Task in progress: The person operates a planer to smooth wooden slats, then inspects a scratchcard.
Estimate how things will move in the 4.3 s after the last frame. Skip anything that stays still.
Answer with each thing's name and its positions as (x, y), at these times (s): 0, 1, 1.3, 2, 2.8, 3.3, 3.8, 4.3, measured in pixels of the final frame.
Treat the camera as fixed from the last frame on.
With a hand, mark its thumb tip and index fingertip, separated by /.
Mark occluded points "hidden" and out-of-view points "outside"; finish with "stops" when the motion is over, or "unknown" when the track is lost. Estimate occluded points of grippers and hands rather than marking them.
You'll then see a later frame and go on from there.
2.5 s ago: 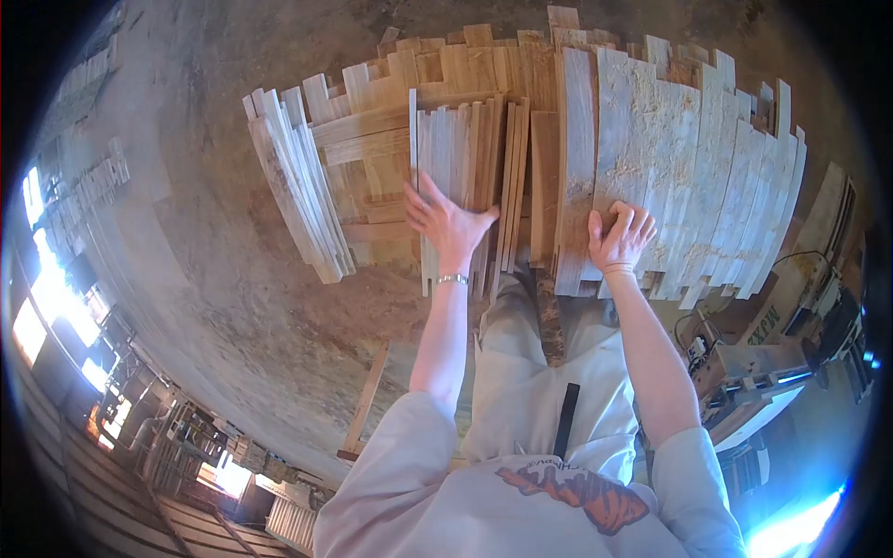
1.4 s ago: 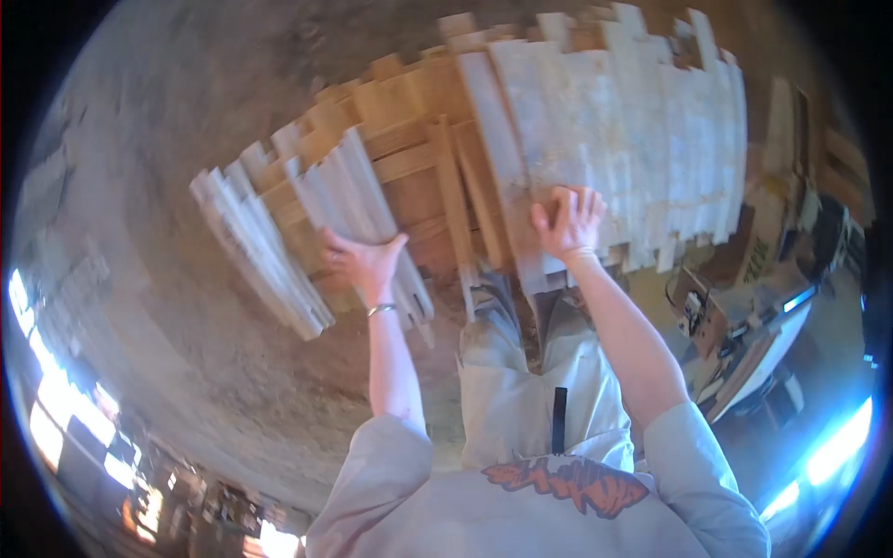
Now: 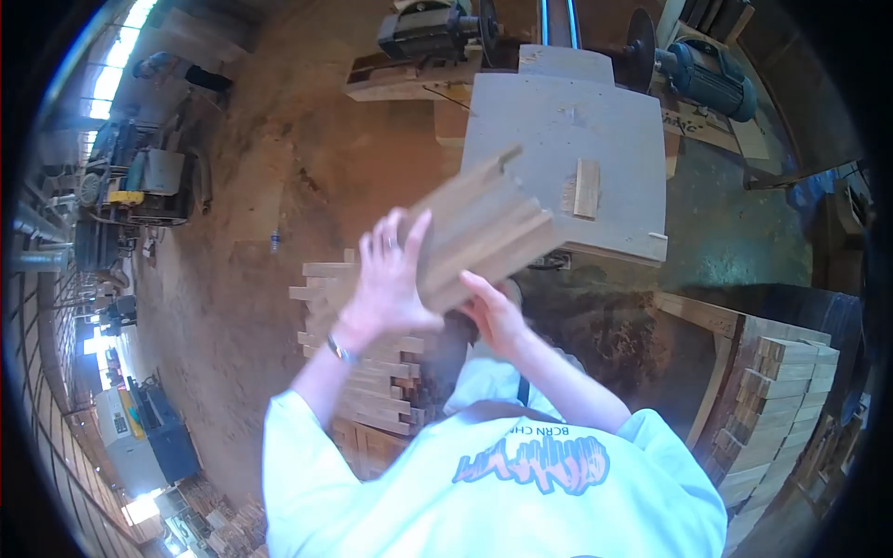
bundle of wooden slats: (453, 244) (490, 163) (485, 173) (486, 194) (459, 176) (493, 187) (489, 203) (491, 204)
left hand: (434, 313)/(426, 212) (470, 180)/(491, 137) (433, 163)/(402, 133) (428, 186)/(427, 187) (412, 187)/(410, 191) (363, 180)/(351, 177) (385, 177)/(371, 172) (388, 175)/(378, 172)
right hand: (462, 277)/(457, 267) (468, 173)/(497, 126) (471, 175)/(498, 132) (483, 172)/(506, 133) (492, 182)/(505, 133) (498, 171)/(515, 139) unknown

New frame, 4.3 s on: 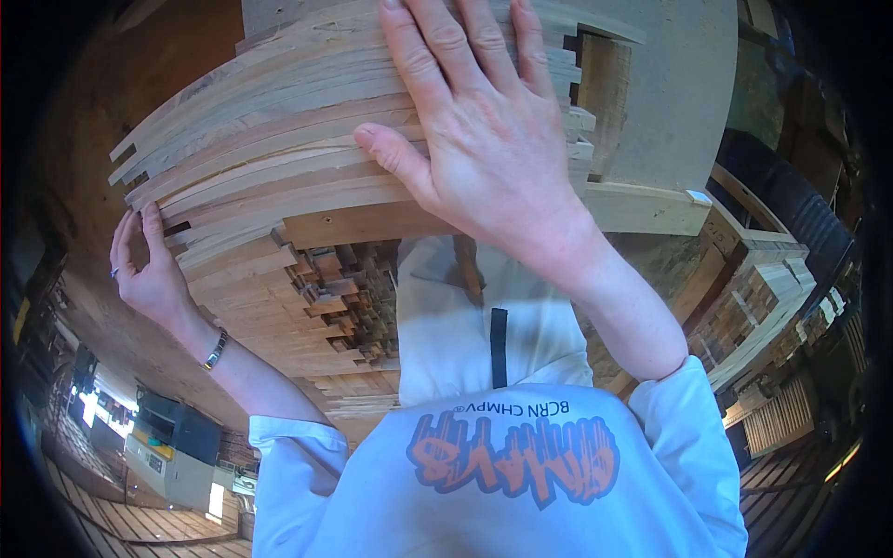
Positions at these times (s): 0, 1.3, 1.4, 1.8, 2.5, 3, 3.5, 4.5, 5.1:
bundle of wooden slats: (360, 119) (352, 117) (353, 116) (301, 128) (367, 113) (361, 117) (358, 118) (356, 112) (375, 106)
left hand: (151, 208)/(137, 208) (141, 193)/(134, 191) (136, 198)/(130, 195) (138, 186)/(136, 188) (154, 172)/(151, 171) (134, 174)/(133, 179) (124, 177)/(118, 179) (130, 149)/(123, 154) (152, 132)/(143, 135)

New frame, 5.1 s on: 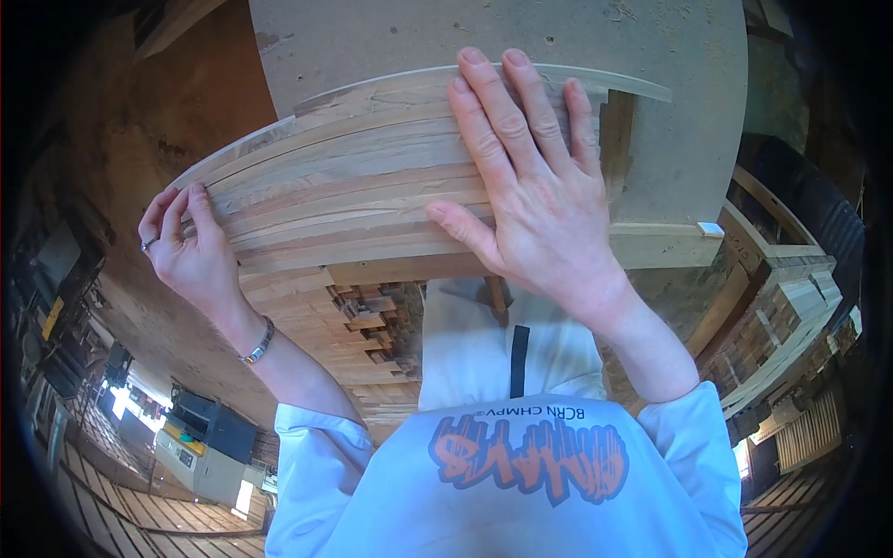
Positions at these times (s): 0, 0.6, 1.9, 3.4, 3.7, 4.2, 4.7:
bundle of wooden slats: (398, 170) (408, 167) (396, 176) (375, 177) (327, 185) (378, 176) (371, 181)
left hand: (198, 185)/(189, 185) (427, 80)/(434, 60) (328, 107)/(338, 86) (178, 212)/(172, 205) (175, 204)/(169, 200) (194, 189)/(192, 188) (197, 189)/(192, 184)
right hand: (438, 213)/(454, 90) (445, 215)/(473, 89) (568, 116)/(593, 101) (351, 183)/(359, 83) (344, 180)/(338, 81) (350, 187)/(360, 82) (348, 183)/(334, 90)

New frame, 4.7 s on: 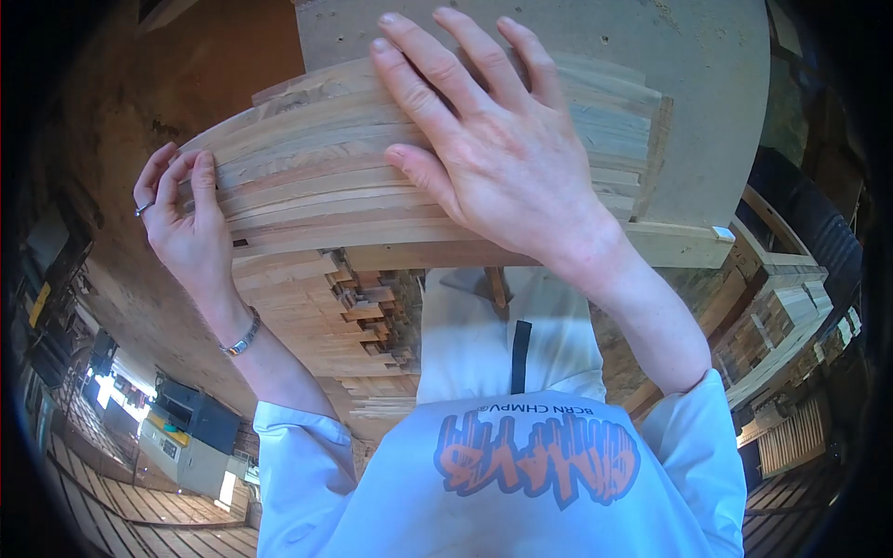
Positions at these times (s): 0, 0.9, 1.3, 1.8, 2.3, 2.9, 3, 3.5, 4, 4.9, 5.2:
bundle of wooden slats: (412, 156) (417, 152) (470, 138) (469, 154) (480, 173) (495, 172) (493, 170) (494, 170) (566, 154) (571, 125) (573, 129)
left hand: (205, 154)/(198, 150) (243, 125)/(229, 105) (256, 104)/(250, 90) (256, 114)/(250, 95) (215, 132)/(184, 130) (188, 167)/(166, 174) (174, 161)/(163, 159) (182, 147)/(178, 140) (592, 33)/outside (675, 111)/(678, 85) (645, 109)/(655, 97)
right hand: (396, 154)/(393, 50) (399, 145)/(398, 47) (408, 153)/(390, 65) (427, 161)/(413, 53) (402, 165)/(382, 66) (383, 144)/(366, 52) (380, 139)/(363, 48) (418, 147)/(399, 55) (438, 182)/(412, 97) (424, 177)/(392, 87) (434, 175)/(408, 77)

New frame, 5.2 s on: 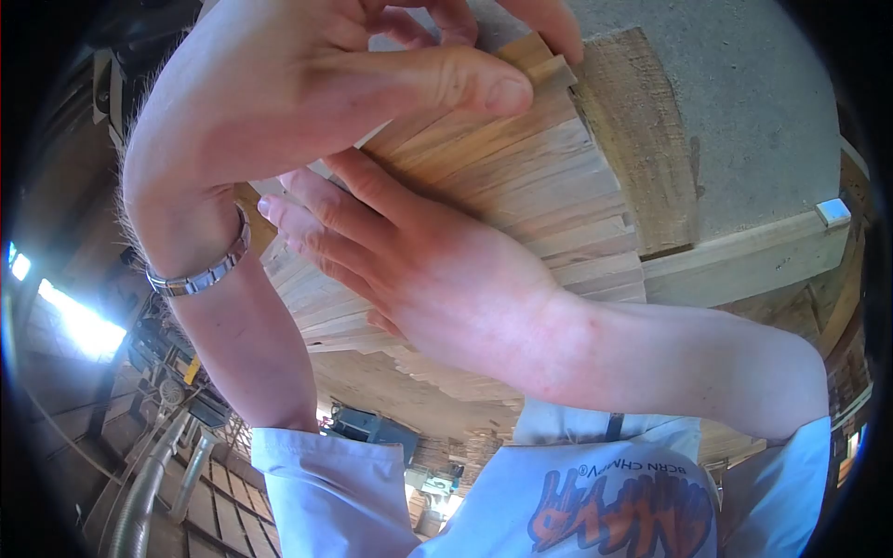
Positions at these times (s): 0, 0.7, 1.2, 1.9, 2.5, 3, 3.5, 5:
bundle of wooden slats: (474, 188) (449, 194) (447, 195) (331, 302) (324, 306) (306, 309) (167, 168) hidden
sliding saw table: (726, 105) (726, 105) (726, 105) (726, 105) (726, 105) (351, 39) hidden hidden
left hand: (518, 103)/(557, 49) (532, 87)/(533, 44) (519, 116)/(530, 47) (362, 395)/(296, 376) (325, 342)/(239, 301) (322, 340)/(233, 298) (218, 241)/(135, 187) unknown
right hand: (390, 286)/(300, 233) (371, 290)/(289, 237) (367, 286)/(283, 234) (444, 351)/(274, 251) (491, 368)/(294, 266) (479, 371)/(284, 273) (289, 173)/(123, 101) unknown

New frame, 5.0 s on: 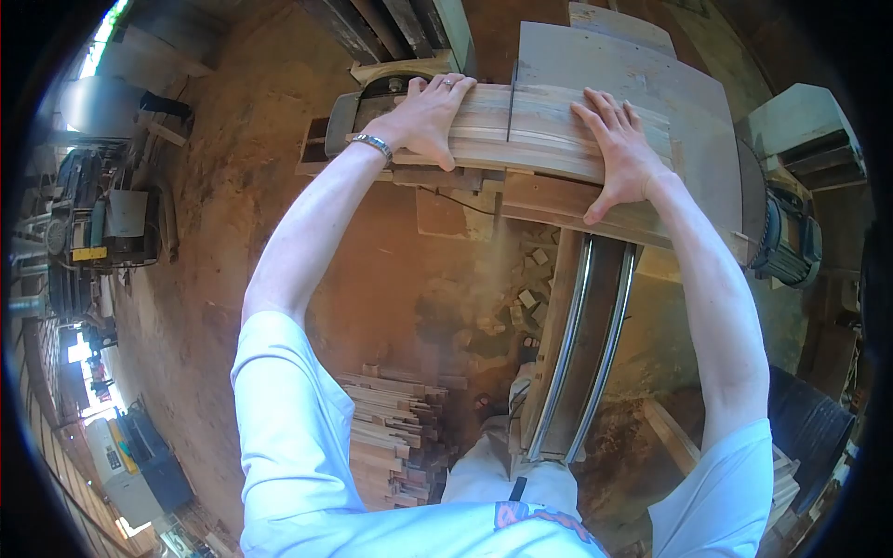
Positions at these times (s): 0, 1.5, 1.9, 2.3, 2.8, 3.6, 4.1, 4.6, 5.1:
bundle of wooden slats: (558, 133) (535, 419) (501, 520) outside outside outside outside outside outside
bunch of uneven slat offcuts: (453, 126) (373, 484) (323, 526) outside hidden hidden hidden hidden hidden
sliding saw table: (621, 119) (613, 363) (604, 418) stops
left hand: (441, 159)/(471, 81) (360, 507)/(352, 472) (324, 540)/(316, 497) outside unknown
right hand: (595, 210)/(576, 100) (530, 450)/(540, 373) (489, 546)/(529, 473) outside outside outside outside outside outside

